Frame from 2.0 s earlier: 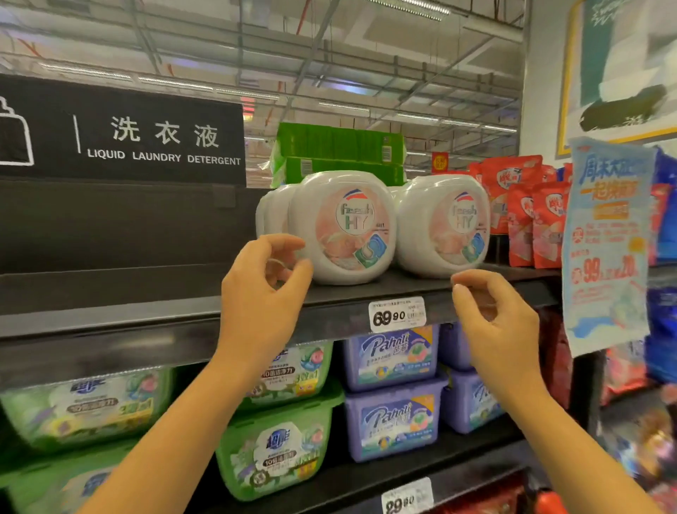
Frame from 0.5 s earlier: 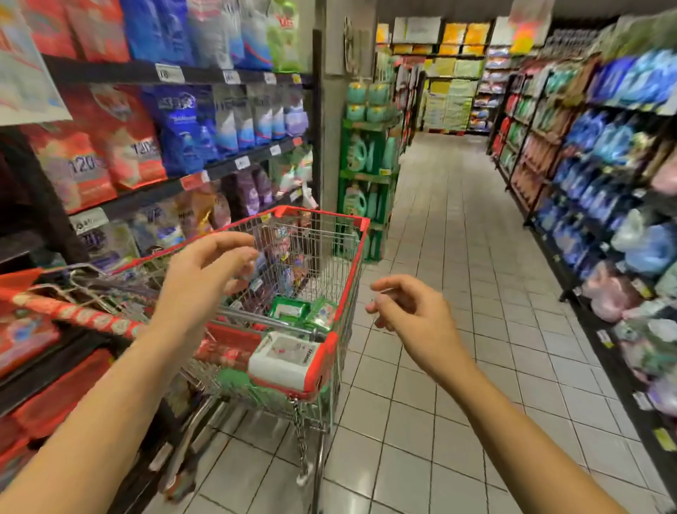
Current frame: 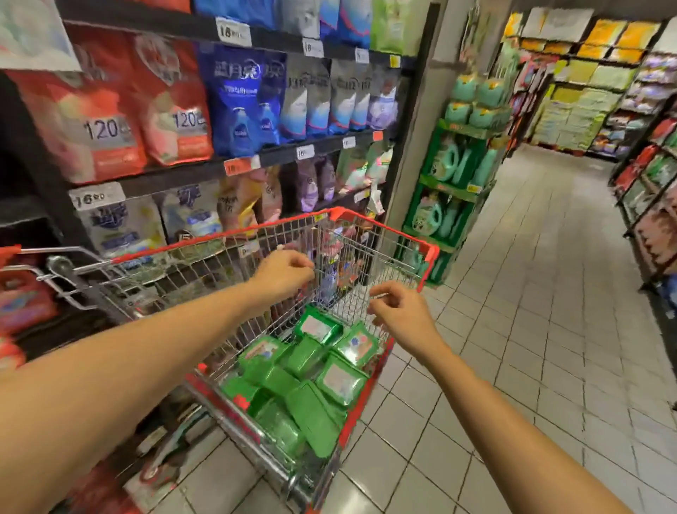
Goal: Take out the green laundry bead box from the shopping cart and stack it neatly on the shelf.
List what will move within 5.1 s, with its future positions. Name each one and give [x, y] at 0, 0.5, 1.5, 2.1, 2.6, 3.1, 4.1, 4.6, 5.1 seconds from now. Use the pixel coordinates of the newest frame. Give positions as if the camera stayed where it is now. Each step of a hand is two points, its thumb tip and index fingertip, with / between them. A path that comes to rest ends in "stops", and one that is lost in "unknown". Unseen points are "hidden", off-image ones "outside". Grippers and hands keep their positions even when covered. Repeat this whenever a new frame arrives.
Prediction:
green laundry bead box: [304, 357] [304, 357] [305, 340] [305, 291] [306, 266] [296, 240] [333, 213] [305, 237] [8, 463]
left hand: [311, 271]/[316, 272] [291, 311]/[286, 311] [314, 343]/[290, 332] [292, 283]/[284, 287] [346, 271]/[274, 253] [314, 238]/[302, 241] [327, 196]/[295, 195] [316, 229]/[258, 227] unknown
right hand: [374, 302]/[367, 295] [345, 303]/[342, 300] [325, 338]/[320, 335] [316, 268]/[306, 286] [319, 248]/[311, 255] [321, 241]/[313, 238] [351, 211]/[337, 202] [345, 229]/[303, 210] [158, 502]/outside

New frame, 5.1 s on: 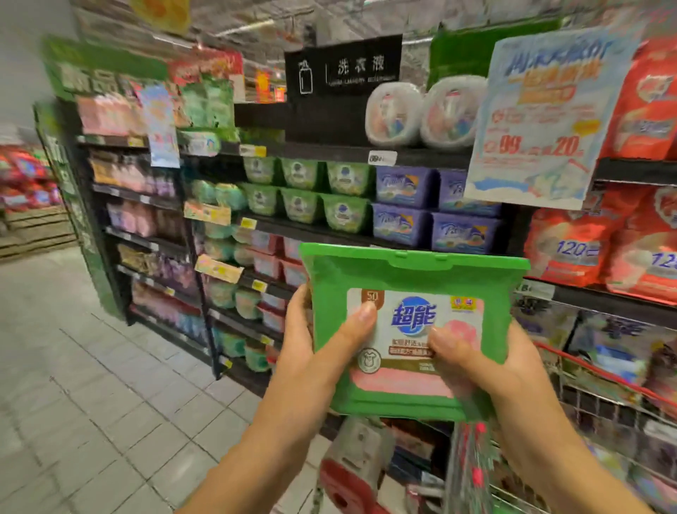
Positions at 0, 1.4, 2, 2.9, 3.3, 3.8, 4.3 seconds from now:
green laundry bead box: [410, 332] [278, 129] [313, 131] [334, 132] [329, 132] [314, 128] [314, 128]
left hand: [359, 314]/[331, 272] [258, 123]/[261, 113] [303, 129]/[300, 119] [326, 132]/[321, 129] [321, 132]/[316, 129] [306, 126]/[309, 127] [283, 130]/[287, 129]
right hand: [427, 352]/[430, 297] [276, 131]/[294, 120] [310, 133]/[318, 125] [336, 134]/[353, 127] [335, 133]/[346, 128] [323, 122]/[326, 123] [299, 134]/[298, 136]

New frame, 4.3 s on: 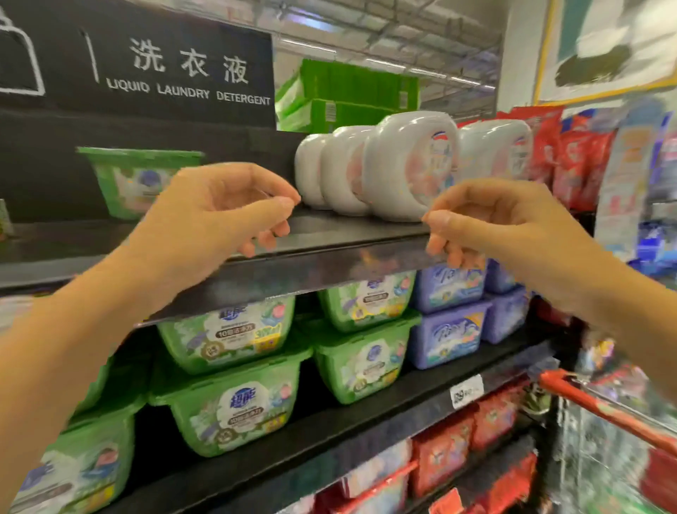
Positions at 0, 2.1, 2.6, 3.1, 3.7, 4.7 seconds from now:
left hand: [293, 203]/[300, 200] outside unknown
right hand: [428, 216]/[426, 224] outside outside outside outside outside

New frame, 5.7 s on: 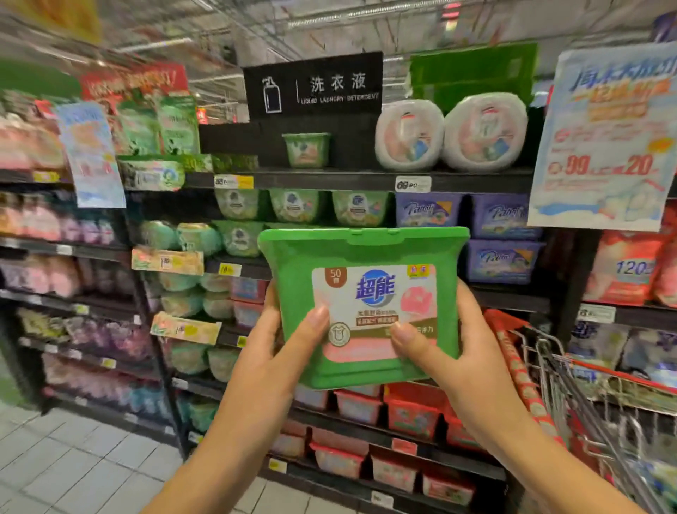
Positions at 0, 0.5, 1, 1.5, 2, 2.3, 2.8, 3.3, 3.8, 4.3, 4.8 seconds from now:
green laundry bead box: [365, 306] [293, 219] [283, 161] [309, 146] [335, 152] [346, 153] [348, 153] [342, 152] [341, 151] [341, 151] hidden
left hand: [313, 315]/[319, 278] [266, 224]/[271, 209] [267, 159]/[259, 153] [299, 149]/[293, 142] [326, 156]/[316, 148] [336, 155]/[329, 150] [338, 155]/[330, 155] [330, 156]/[329, 152] [325, 146]/[328, 144] [278, 165]/[284, 165] [273, 342]/[274, 344]
right hand: [393, 335]/[410, 278] [308, 234]/[336, 203] [292, 169]/[319, 146] [316, 155]/[339, 137] [338, 162]/[347, 152] [348, 161]/[361, 156] [351, 159]/[370, 148] [354, 157]/[363, 147] [348, 151]/[352, 146] [319, 169]/[317, 170] [300, 411]/[298, 409]

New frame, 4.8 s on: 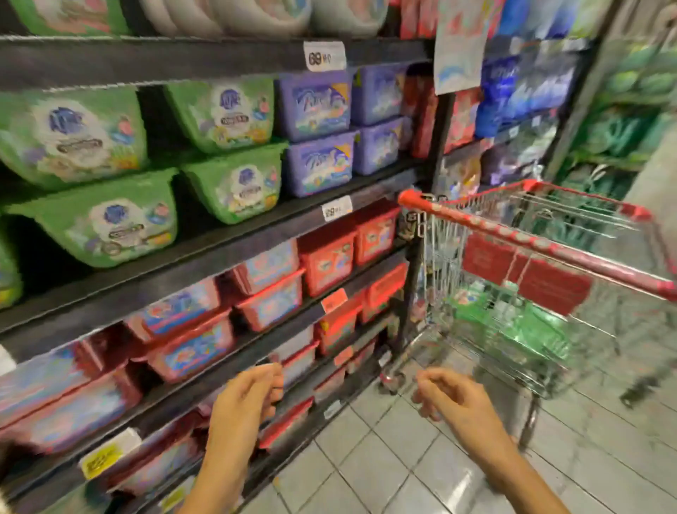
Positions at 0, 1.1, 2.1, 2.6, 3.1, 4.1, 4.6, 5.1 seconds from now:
green laundry bead box: hidden hidden [460, 297] [460, 297] [460, 297] [487, 273] [515, 223] [551, 224]
left hand: [280, 378]/[294, 378] outside outside [554, 206]/[554, 203] [479, 280]/[484, 276] [493, 277]/[479, 280] [533, 216]/[515, 228] [557, 214]/[523, 222]
right hand: [426, 392]/[420, 395] outside outside [579, 198]/[581, 195] [505, 257]/[503, 260] [502, 269]/[493, 274] [539, 222]/[519, 234] [571, 198]/[543, 215]

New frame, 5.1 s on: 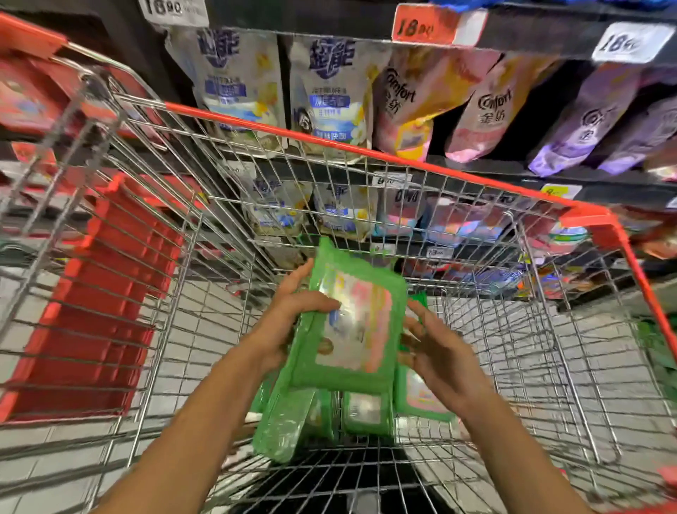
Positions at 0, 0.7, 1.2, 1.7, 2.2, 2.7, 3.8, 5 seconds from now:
green laundry bead box: [350, 321] [385, 322] [330, 349] outside hidden hidden hidden outside
left hand: [338, 315]/[332, 273] [277, 254]/[269, 249] [300, 409]/[275, 357] unknown
right hand: [415, 316]/[393, 298] [431, 314]/[412, 305] [390, 359]/[363, 314] unknown

